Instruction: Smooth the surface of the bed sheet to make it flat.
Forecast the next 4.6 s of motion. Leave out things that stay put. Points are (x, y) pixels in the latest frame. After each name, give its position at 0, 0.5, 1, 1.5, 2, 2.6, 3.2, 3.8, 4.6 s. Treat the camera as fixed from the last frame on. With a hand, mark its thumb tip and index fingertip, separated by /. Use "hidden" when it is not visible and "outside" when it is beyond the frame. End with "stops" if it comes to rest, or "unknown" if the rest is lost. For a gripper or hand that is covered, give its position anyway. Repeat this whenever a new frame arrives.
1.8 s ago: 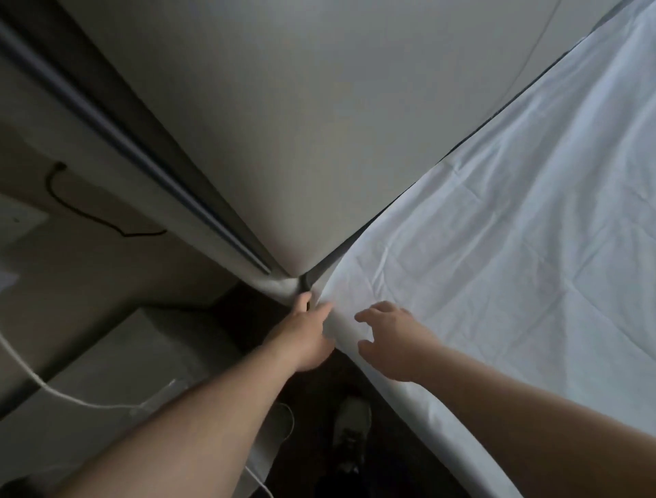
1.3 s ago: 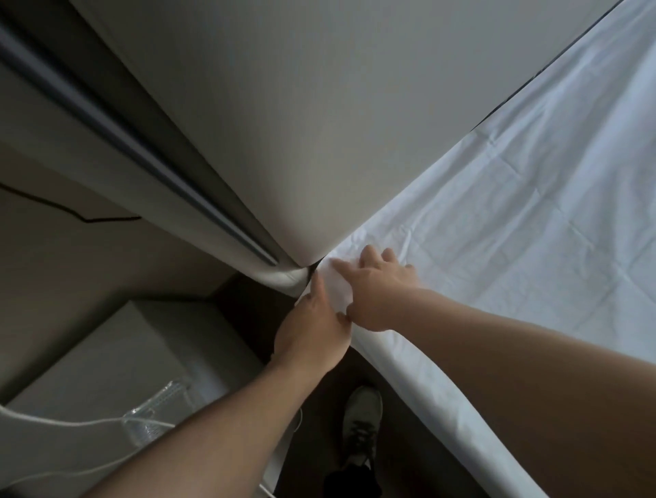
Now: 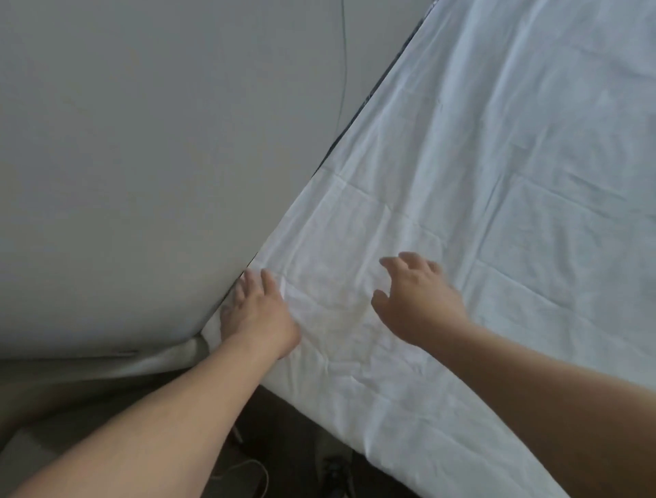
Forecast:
white bed sheet: (482, 226) (501, 240) (574, 265) outside (599, 86) (560, 115) (546, 95) (548, 90) (564, 143)
left hand: (295, 318)/(267, 264) (333, 308)/(316, 252) (448, 387)/(446, 312) (534, 308)/(499, 280) (448, 156)/(416, 111) (435, 170)/(395, 116) (471, 104)/(440, 67) (470, 106)/(425, 61) (418, 145)/(371, 117)
right hand: (377, 286)/(385, 255) (438, 305)/(452, 262) (538, 395)/(524, 334) outside (512, 204)/(533, 151) (487, 219)/(498, 176) (490, 145)/(513, 99) (488, 144)/(512, 99) (483, 212)/(492, 171)

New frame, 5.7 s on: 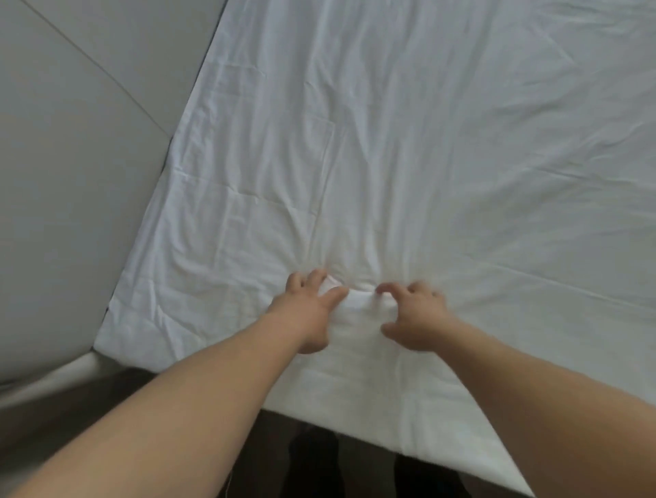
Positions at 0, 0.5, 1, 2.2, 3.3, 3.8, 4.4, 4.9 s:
white bed sheet: (400, 205) (483, 131) (483, 131) (483, 131) (483, 131) (483, 131) (483, 131) outside
left hand: (323, 329)/(344, 286) (349, 397)/(369, 348) outside/(440, 493) unknown
right hand: (384, 324)/(379, 286) (438, 354)/(423, 315) outside/(563, 438) unknown

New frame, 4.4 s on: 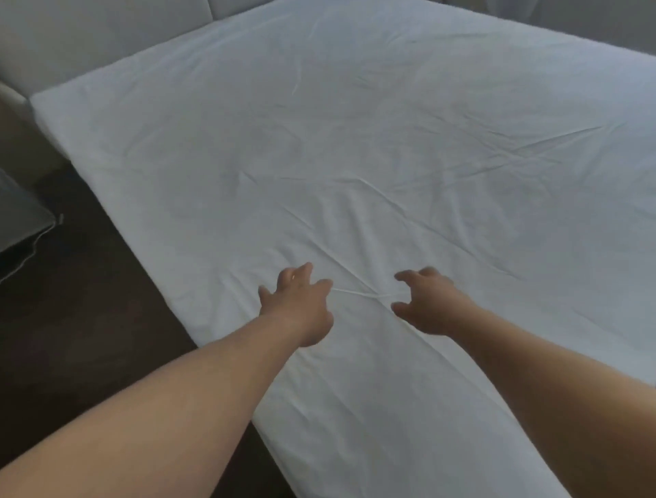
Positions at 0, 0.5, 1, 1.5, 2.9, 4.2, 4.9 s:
white bed sheet: (359, 175) (335, 245) (356, 294) (368, 355) (384, 443) (442, 290) (483, 439)
left hand: (324, 307)/(329, 277) (319, 326)/(320, 299) (300, 400)/(301, 367) (400, 487)/(391, 433) outside (513, 408)/(505, 362) outside
right hand: (391, 304)/(395, 273) (347, 324)/(351, 296) (352, 415)/(357, 375) (448, 490)/(457, 445) outside (574, 351)/(596, 329) outside

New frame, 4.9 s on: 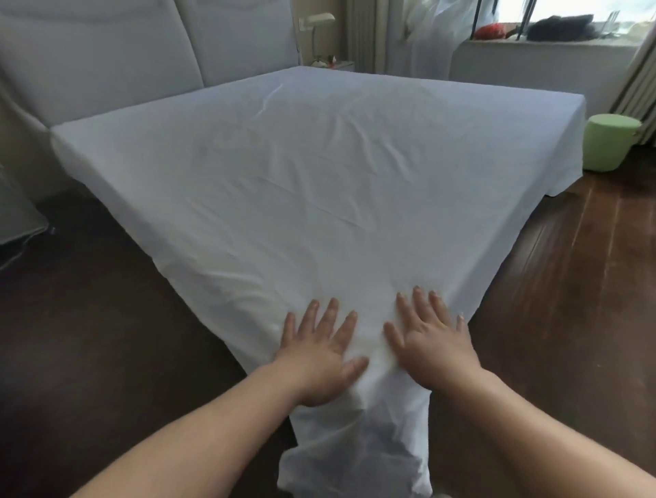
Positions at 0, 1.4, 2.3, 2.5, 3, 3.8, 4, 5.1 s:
white bed sheet: (338, 185) (284, 195) (320, 247) (309, 255) (310, 260) (301, 256) (304, 252) (317, 253)
left hand: (365, 356)/(353, 311) (296, 395)/(287, 364) (337, 485)/(330, 453) (354, 467)/(341, 472) outside/(374, 476) (388, 480)/(371, 483) (393, 467)/(363, 439) (353, 443)/(364, 439)
right hand: (388, 321)/(402, 292) (302, 372)/(291, 348) (369, 486)/outside (356, 467)/(363, 469) (369, 494)/(366, 497) (353, 485)/(363, 483) (380, 482)/(390, 494) (394, 488)/(386, 490)

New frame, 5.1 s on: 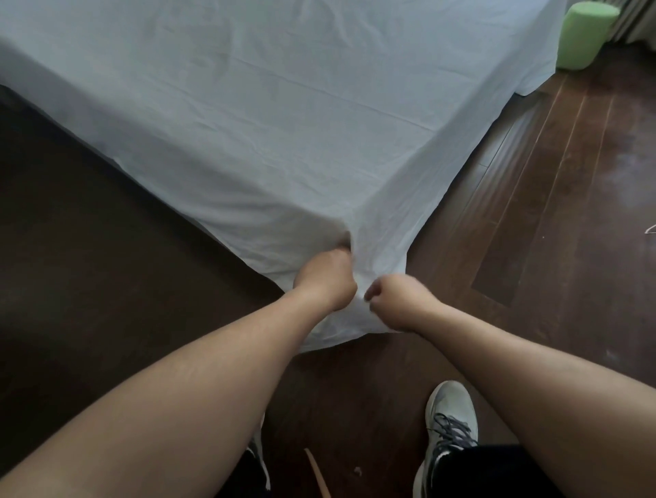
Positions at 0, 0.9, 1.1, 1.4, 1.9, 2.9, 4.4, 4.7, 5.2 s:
white bed sheet: (297, 92) (294, 107) (291, 109) (301, 115) (297, 120) (305, 118) (293, 128) (293, 117) (294, 96)
left hand: (339, 270)/(348, 267) (340, 282)/(345, 276) (353, 298)/(340, 290) (348, 316)/(345, 302) (319, 294)/(330, 278) (355, 291)/(362, 294) (290, 310)/(294, 313) (290, 326)/(286, 327) (299, 304)/(299, 312)
right hand: (374, 298)/(367, 305) (354, 256)/(358, 272) (357, 256)/(356, 269) (342, 280)/(352, 292) (364, 300)/(362, 304) (349, 318)/(355, 331) (305, 280)/(300, 293) (282, 291)/(300, 310) (354, 279)/(355, 284)

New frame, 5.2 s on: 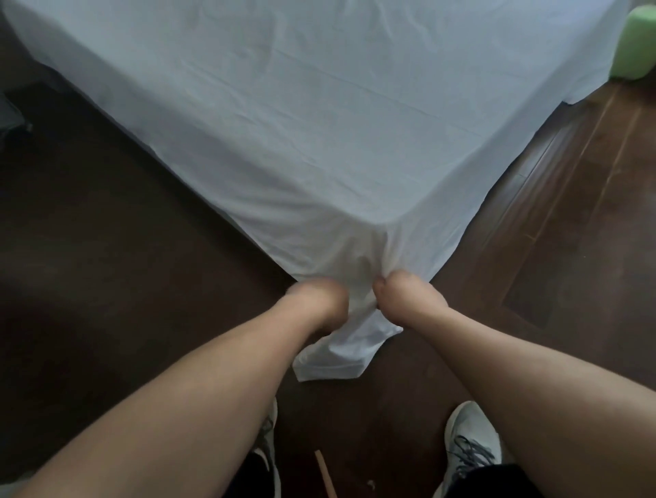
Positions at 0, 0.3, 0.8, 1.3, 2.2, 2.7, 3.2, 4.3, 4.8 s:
white bed sheet: (343, 92) (351, 74) (373, 56) (364, 71) (341, 124) (339, 133) (337, 142) (351, 147) hidden
left hand: (329, 309)/(329, 319) (378, 231)/(417, 182) (379, 229)/(415, 217) (379, 230)/(415, 219) (336, 272)/(343, 296) unknown
right hand: (389, 289)/(389, 294) (385, 287)/(385, 298) (380, 294)/(385, 304) (349, 260)/(342, 270) (400, 282)/(392, 276) unknown

